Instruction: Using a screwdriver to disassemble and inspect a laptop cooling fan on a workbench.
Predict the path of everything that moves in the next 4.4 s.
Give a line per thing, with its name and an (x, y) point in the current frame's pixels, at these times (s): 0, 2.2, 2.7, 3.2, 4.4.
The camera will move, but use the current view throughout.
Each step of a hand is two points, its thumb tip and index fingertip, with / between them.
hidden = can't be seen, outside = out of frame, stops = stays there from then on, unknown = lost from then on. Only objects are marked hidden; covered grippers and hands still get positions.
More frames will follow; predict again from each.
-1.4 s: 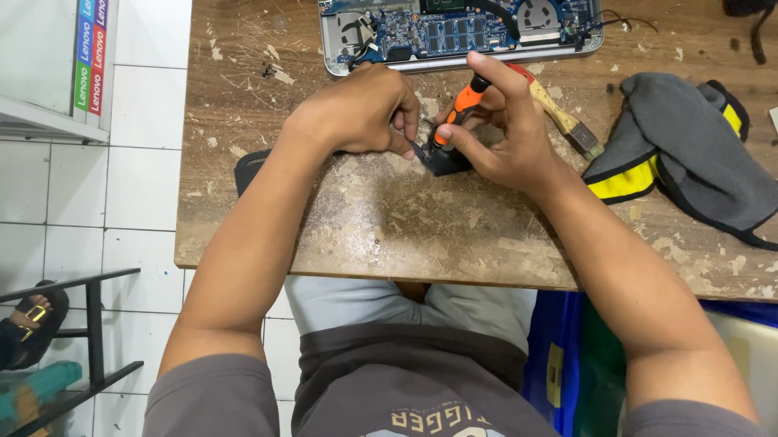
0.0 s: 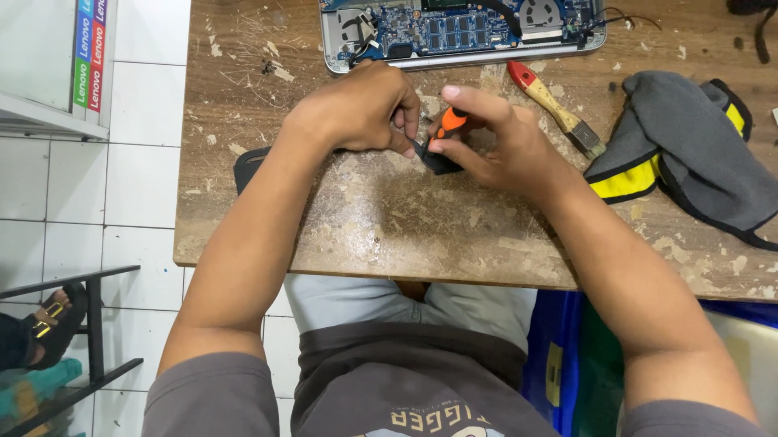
left hand: (408, 160)/(409, 140) (467, 126)/(458, 117) (465, 121)/(457, 116) (463, 113)/(459, 103) (463, 121)/(452, 101)

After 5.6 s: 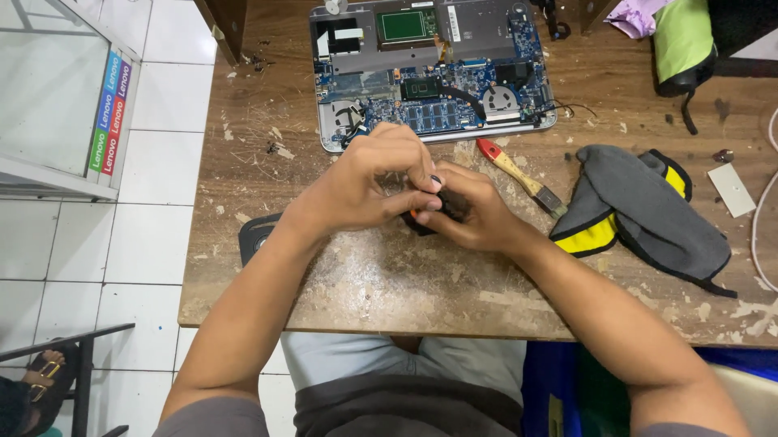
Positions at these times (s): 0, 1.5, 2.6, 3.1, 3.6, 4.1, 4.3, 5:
orange and black screwdriver: (424, 203) (417, 209) (435, 185) (465, 211) (457, 237) (476, 211) (477, 213) (499, 225)
black dual laptop cooling fan assembly: (423, 225) (419, 227) (420, 226) (412, 216) (414, 215) (415, 199) (416, 199) (421, 191)
left hand: (444, 208)/(428, 198) (437, 206)/(425, 200) (436, 217)/(448, 179) (379, 235)/(385, 208) (385, 224)/(386, 210) (399, 208)/(396, 208) (403, 213)/(397, 213) (418, 198)/(402, 183)
right hand: (408, 212)/(419, 202) (415, 214)/(413, 198) (419, 198)/(427, 189) (442, 236)/(436, 187) (432, 242)/(428, 194) (437, 198)/(441, 197) (434, 199)/(440, 197) (458, 213)/(460, 180)

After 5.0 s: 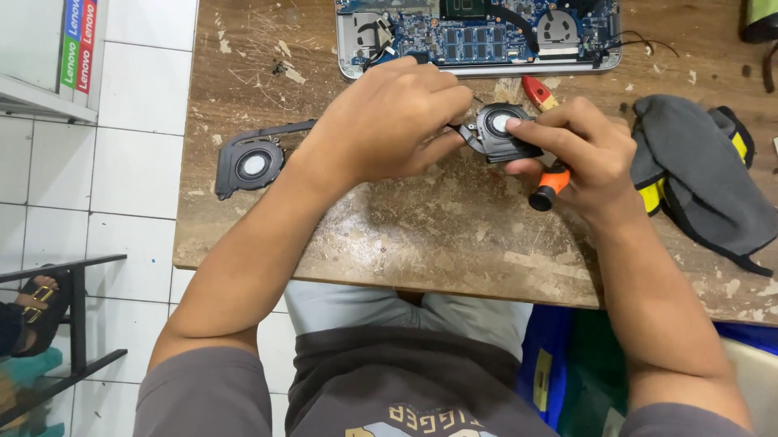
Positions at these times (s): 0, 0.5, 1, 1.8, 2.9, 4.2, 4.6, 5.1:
orange and black screwdriver: (553, 181) (593, 143) (546, 128) (553, 111) (543, 106) (528, 135) stops
black dual laptop cooling fan assembly: (468, 134) (477, 132) (469, 134) (424, 191) (412, 196) stops
left hand: (459, 142)/(444, 121) (466, 136)/(460, 117) (459, 151)/(449, 136) (476, 145)/(492, 149) (452, 136)/(454, 149) (451, 140)/(466, 144) stops
right hand: (504, 164)/(513, 123) (541, 127)/(530, 83) (502, 125)/(497, 112) (525, 102)/(523, 76) (533, 108)/(584, 82) (502, 137)/(546, 129) (503, 136)/(555, 135) (501, 145)/(540, 124)

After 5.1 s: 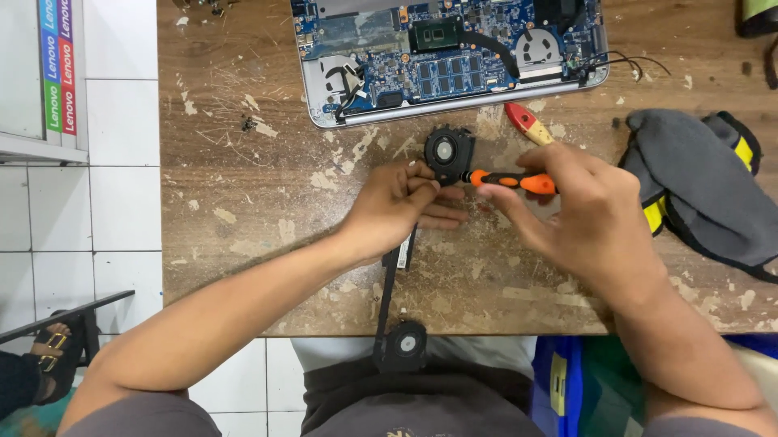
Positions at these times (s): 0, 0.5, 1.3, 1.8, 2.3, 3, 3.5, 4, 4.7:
orange and black screwdriver: (517, 181) (517, 187) (514, 198) (510, 197) (511, 200) (515, 196) (518, 196) (513, 197) (534, 152)
black dual laptop cooling fan assembly: (404, 249) (402, 249) (400, 252) (400, 252) (402, 253) (404, 252) (403, 253) (403, 252) (393, 275)
left hand: (438, 188)/(454, 187) (443, 193)/(455, 194) (443, 195)/(456, 196) (443, 196)/(454, 197) (445, 197)/(457, 197) (447, 198)/(454, 199) (446, 196)/(452, 202) (448, 197)/(455, 200) (456, 234)/(464, 233)
right hand: (488, 197)/(527, 171) (485, 209)/(517, 172) (500, 208)/(516, 192) (500, 207)/(512, 194) (498, 211)/(513, 195) (492, 213)/(509, 183) (498, 212)/(505, 179) (497, 212)/(507, 187) (520, 144)/(550, 132)

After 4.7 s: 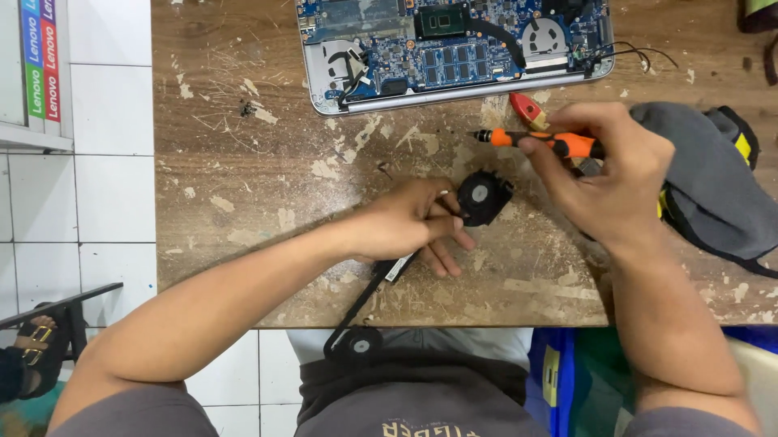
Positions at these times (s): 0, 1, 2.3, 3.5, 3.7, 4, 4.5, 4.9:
orange and black screwdriver: (542, 142) (554, 146) (546, 153) (563, 152) (562, 157) (557, 163) (552, 166) (550, 169)
black dual laptop cooling fan assembly: (396, 266) (400, 244) (413, 222) (415, 228) (415, 230) (413, 238) (413, 240) (412, 244)
left hand: (461, 225)/(468, 225) (443, 178)/(433, 148) (452, 166)/(454, 169) (459, 177)/(463, 179) (462, 181)/(463, 180) (462, 190)/(460, 193) (460, 197)/(458, 192) (458, 201)/(457, 198)
right hand: (528, 134)/(560, 121) (543, 141)/(584, 130) (535, 140)/(568, 123) (550, 139)/(587, 113) (549, 140)/(587, 115) (541, 148)/(577, 120) (534, 153)/(569, 122) (524, 162)/(555, 126)

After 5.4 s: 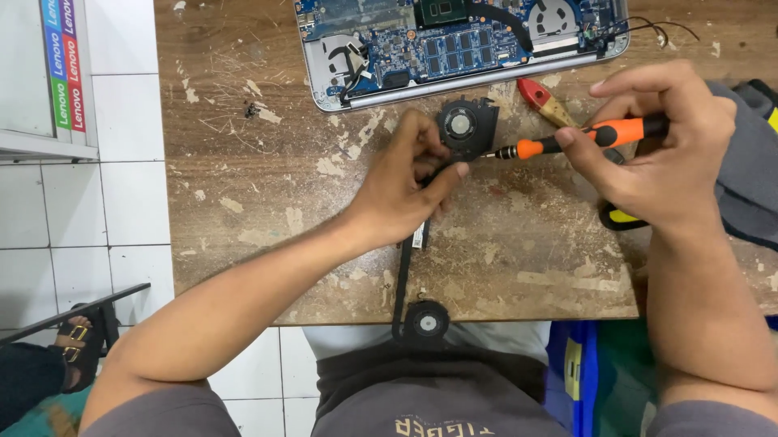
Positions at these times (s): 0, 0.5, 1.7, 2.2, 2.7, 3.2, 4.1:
orange and black screwdriver: (581, 138) (587, 130) (561, 150) (534, 159) (525, 161) (524, 161) (521, 155)
black dual laptop cooling fan assembly: (416, 233) (404, 241) (405, 246) stops
left hand: (462, 171)/(440, 155) (465, 177)/(457, 133) (419, 136)/(476, 141) (428, 149)/(446, 167) (427, 149)/(450, 159) (426, 150)/(448, 157) (426, 151)/(448, 169)
right hand: (558, 121)/(602, 94) (579, 125)/(623, 99) (552, 149)/(591, 129) (530, 154)/(559, 154) (519, 157)/(549, 157) (517, 160)/(545, 158) (513, 163)/(538, 161)

